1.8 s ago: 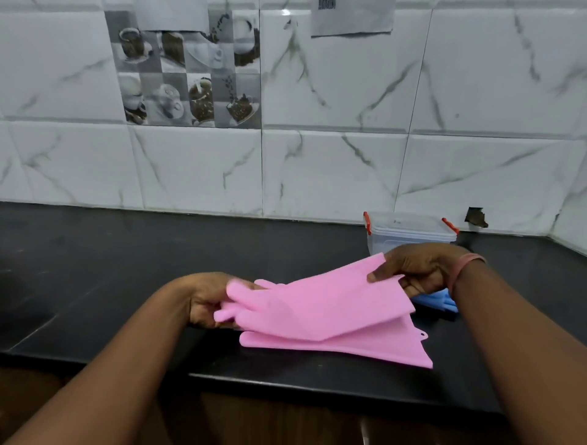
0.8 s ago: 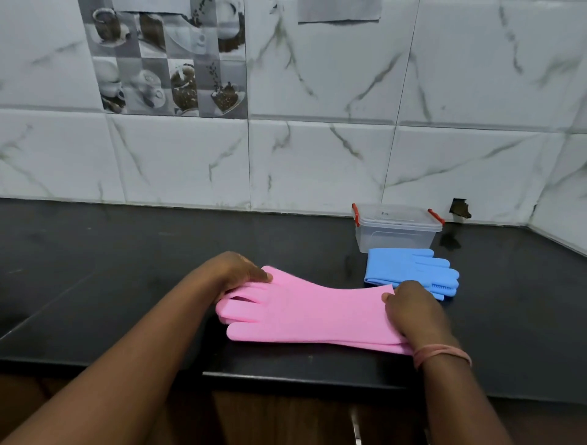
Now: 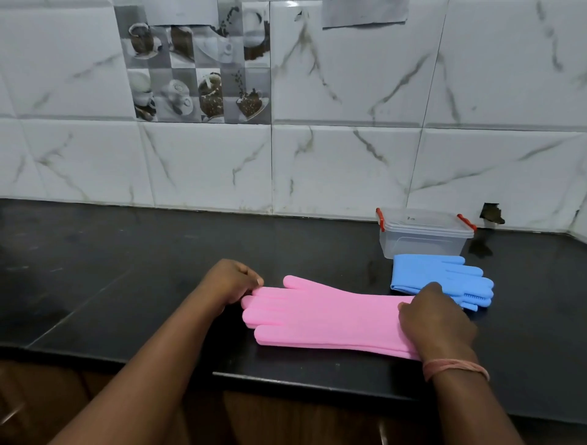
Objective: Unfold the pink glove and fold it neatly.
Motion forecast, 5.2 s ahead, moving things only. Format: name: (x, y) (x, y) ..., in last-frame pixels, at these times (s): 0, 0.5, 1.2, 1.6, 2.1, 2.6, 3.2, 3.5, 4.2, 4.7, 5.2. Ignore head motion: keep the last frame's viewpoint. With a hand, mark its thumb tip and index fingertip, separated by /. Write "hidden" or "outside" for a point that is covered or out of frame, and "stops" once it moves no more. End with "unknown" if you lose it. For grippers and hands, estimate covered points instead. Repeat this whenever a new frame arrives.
pink rubber glove: (335, 319) (330, 320) (333, 315) (337, 310) (344, 317) (366, 314) (362, 310) (344, 316) (347, 315) (346, 322) (337, 324)
left hand: (257, 284)/(259, 286) (257, 261)/(268, 261) (296, 278)/(290, 280) (294, 264)/(293, 270) (308, 278)/(306, 268) (379, 345)/(372, 339) (378, 352)/(375, 337) (300, 274)/(301, 278) (296, 286)/(291, 287) (296, 284)/(289, 294) (327, 301)/(332, 283)
right hand: (411, 299)/(424, 301) (329, 294)/(339, 287) (361, 289)/(375, 284) (370, 270)/(387, 280) (406, 313)/(420, 301) (420, 350)/(420, 348) (420, 350)/(419, 354) (440, 301)/(435, 307) (428, 281)/(433, 292) (425, 305)/(441, 306) (335, 303)/(347, 283)

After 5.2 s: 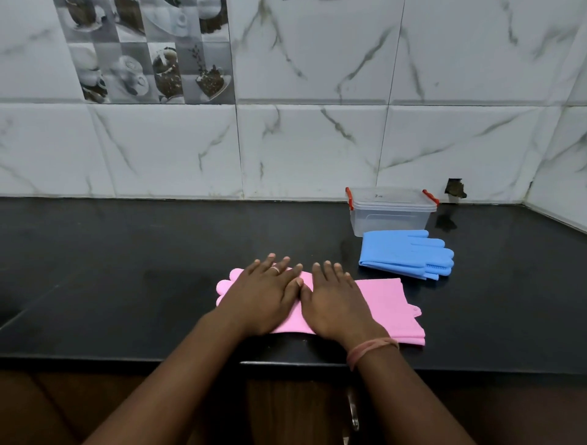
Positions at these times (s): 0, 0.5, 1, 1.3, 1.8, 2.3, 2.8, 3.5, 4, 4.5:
pink rubber glove: (307, 303) (329, 301) (325, 302) (329, 303) (337, 300) (364, 295) (385, 303) (384, 307) (415, 295) (409, 278)
left hand: (296, 281)/(301, 263) (244, 267)/(241, 280) (240, 264)/(238, 269) (252, 248)/(249, 274) (264, 242)/(264, 242) (363, 239)/(368, 246) (362, 286)/(360, 264) (364, 284)/(349, 277) (377, 266)/(361, 263) (336, 229)/(339, 224)
right hand: (304, 282)/(317, 262) (296, 272)/(313, 253) (304, 276)/(317, 259) (310, 276)/(320, 259) (316, 264)/(321, 248) (368, 229)/(353, 242) (407, 288)/(416, 291) (390, 282)/(417, 282) (425, 282)/(443, 281) (378, 218)/(375, 204)

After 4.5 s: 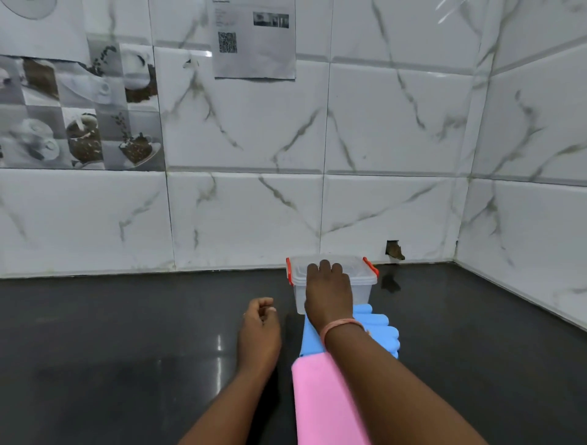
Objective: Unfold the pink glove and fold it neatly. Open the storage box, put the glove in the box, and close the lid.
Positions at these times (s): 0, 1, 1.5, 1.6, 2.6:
clear plastic box with red latches: (330, 292) (217, 382) (220, 387) (220, 386) (225, 385)
clear plastic lid: (330, 269) (210, 344) (215, 344) (214, 343) (225, 336)
left hand: (273, 311)/(276, 304) (153, 340)/(163, 340) (147, 327)/(160, 354) (141, 334)/(154, 354) (140, 309)/(188, 313)
right hand: (318, 296)/(314, 280) (169, 403)/(159, 392) (284, 312)/(280, 339) (288, 314)/(284, 337) (113, 408)/(143, 317)

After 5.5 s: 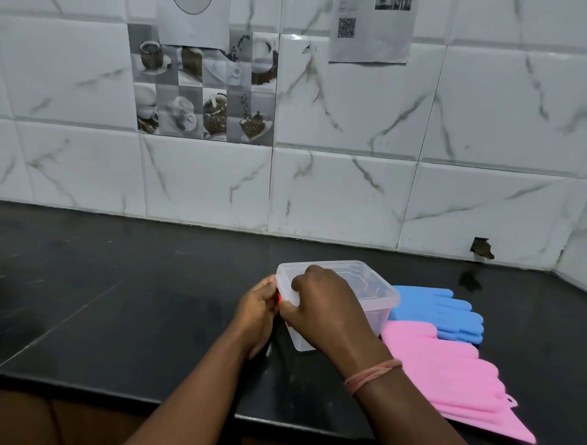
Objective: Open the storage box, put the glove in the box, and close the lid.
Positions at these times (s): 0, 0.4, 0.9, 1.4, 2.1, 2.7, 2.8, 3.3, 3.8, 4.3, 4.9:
pink rubber glove: (442, 372) (442, 372) (442, 372) (442, 372) (442, 372) (429, 365) (440, 367) (454, 379) (418, 276) (319, 270) (340, 290)
clear plastic box with red latches: (335, 317) (336, 315) (324, 307) (327, 302) (330, 308) (369, 328) stops
clear plastic lid: (338, 283) (338, 280) (386, 233) (353, 252) (344, 271) stops
left hand: (276, 289)/(283, 283) (281, 304)/(288, 280) (280, 294)/(289, 279) (285, 277)/(293, 276) (276, 286)/(290, 277) (420, 366)/(413, 361) (422, 368)/(394, 340) (437, 356)/(436, 353) (390, 265)/(397, 253) (297, 268)/(299, 263) (314, 264)/(314, 264)
right hand: (284, 295)/(298, 296) (280, 291)/(296, 291) (417, 177)/(416, 195) (388, 263)/(388, 263) (389, 255)/(392, 276) (453, 357)/(471, 357) (446, 360)/(464, 364) (454, 356)/(470, 368) (449, 259)/(434, 263) (332, 256)/(337, 257) (363, 269)/(368, 277)

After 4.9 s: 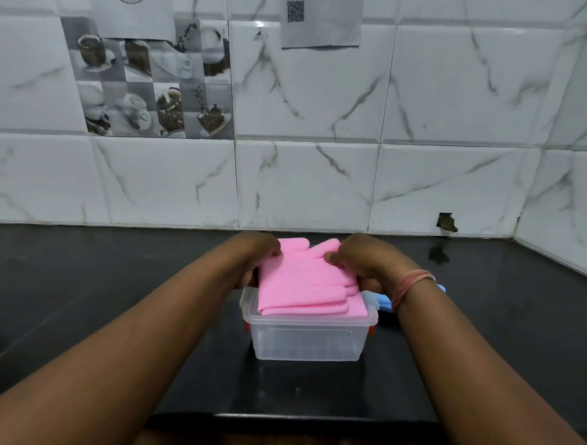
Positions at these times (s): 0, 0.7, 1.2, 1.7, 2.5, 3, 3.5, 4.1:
pink rubber glove: (305, 278) (308, 308) (319, 312) (316, 325) (318, 333) (317, 331) (321, 341) (321, 341)
blue rubber gloves: (390, 300) (390, 300) (390, 300) (390, 300) (390, 300) (390, 300) (390, 300) (412, 282)
left hand: (278, 255)/(279, 255) (293, 293)/(290, 284) (299, 300)/(302, 293) (283, 304)/(305, 287) (293, 304)/(298, 302) (306, 309)/(309, 302) (371, 247)/(376, 250) (382, 270)/(358, 262)
right hand: (326, 255)/(332, 262) (326, 298)/(331, 287) (328, 288)/(333, 270) (313, 334)/(301, 286) (325, 324)/(324, 313) (329, 320)/(327, 319) (413, 268)/(418, 272) (400, 294)/(417, 291)

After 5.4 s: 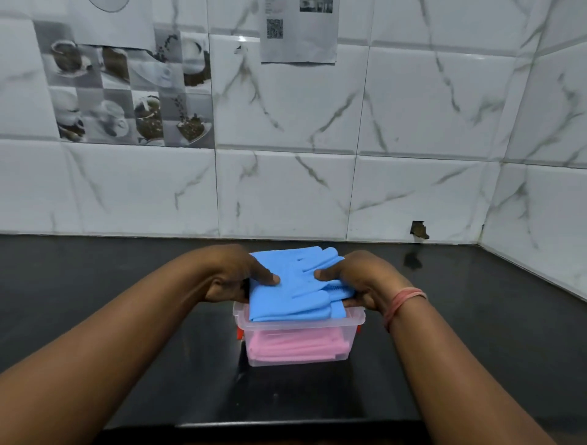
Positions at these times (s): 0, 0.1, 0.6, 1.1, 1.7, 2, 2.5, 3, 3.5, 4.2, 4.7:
blue rubber gloves: (298, 284) (298, 288) (302, 299) (296, 311) (295, 322) (299, 318) (292, 316) (295, 317) (296, 314) (298, 303) (310, 294)
left hand: (273, 287)/(276, 280) (276, 295)/(265, 279) (280, 313)/(267, 272) (263, 312)/(272, 270) (266, 315)/(282, 301) (276, 308)/(285, 290) (283, 320)/(283, 292) (285, 323)/(283, 292) (281, 319)/(282, 294) (291, 315)/(286, 290) (318, 304)/(307, 292)
right hand: (315, 280)/(319, 277) (316, 283)/(324, 281) (315, 296)/(346, 281) (301, 280)/(297, 276) (294, 301)/(302, 299) (293, 289)/(300, 286) (312, 313)/(315, 307) (322, 311)/(321, 297) (326, 317)/(324, 301) (302, 272)/(310, 276) (312, 270)/(313, 276)

